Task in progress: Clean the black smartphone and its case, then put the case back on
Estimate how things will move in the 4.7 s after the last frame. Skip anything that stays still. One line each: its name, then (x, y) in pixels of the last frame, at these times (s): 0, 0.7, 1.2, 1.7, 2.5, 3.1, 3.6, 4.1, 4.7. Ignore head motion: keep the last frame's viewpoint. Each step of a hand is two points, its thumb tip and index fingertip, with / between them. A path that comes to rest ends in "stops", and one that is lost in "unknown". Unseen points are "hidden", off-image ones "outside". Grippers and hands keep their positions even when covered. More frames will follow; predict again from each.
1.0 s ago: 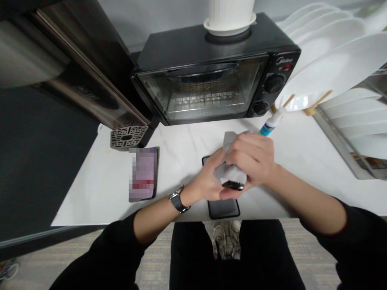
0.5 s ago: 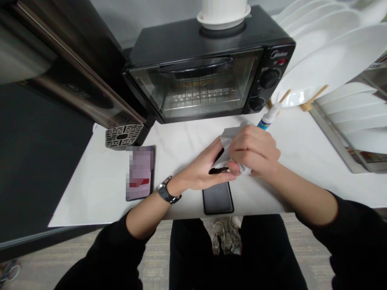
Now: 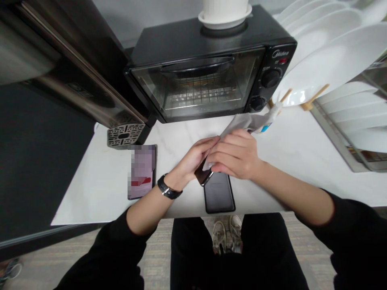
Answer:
black smartphone: (205, 172) (213, 163) (217, 151) (216, 148) (216, 143) (232, 165) (218, 188) (207, 144) (223, 162)
white cleaning wipe: (233, 130) (217, 136) (227, 133) (221, 132) (224, 150) (217, 154) (210, 157) (203, 177) (226, 143)
left hand: (219, 141)/(217, 145) (197, 122)/(224, 130) (203, 124)/(225, 129) (207, 127)/(216, 127) (206, 123)/(210, 134) (217, 134)/(226, 113) (206, 151)/(212, 136) (209, 134)/(195, 123) (215, 146)/(233, 136)
right hand: (214, 166)/(213, 158) (217, 181)/(203, 148) (222, 184)/(207, 149) (220, 149)/(223, 115) (217, 147)/(213, 144) unknown

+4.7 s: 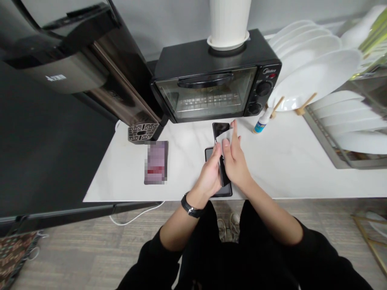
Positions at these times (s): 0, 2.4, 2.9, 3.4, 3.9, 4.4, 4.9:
black smartphone: (223, 155) hidden hidden (203, 183) (202, 177) (206, 176) (213, 171)
white cleaning wipe: (225, 139) (224, 152) (217, 170) (231, 142) (235, 147) (225, 150) (226, 151)
black-edged translucent phone case: (220, 181) (220, 181) (220, 181) (220, 181) (218, 163) (219, 161) (226, 165)
right hand: (222, 146)/(227, 125) (202, 185)/(203, 149) (208, 188)/(200, 161) (225, 146)/(216, 140) (228, 145)/(219, 142) (223, 150)/(215, 147) (226, 149)/(216, 151)

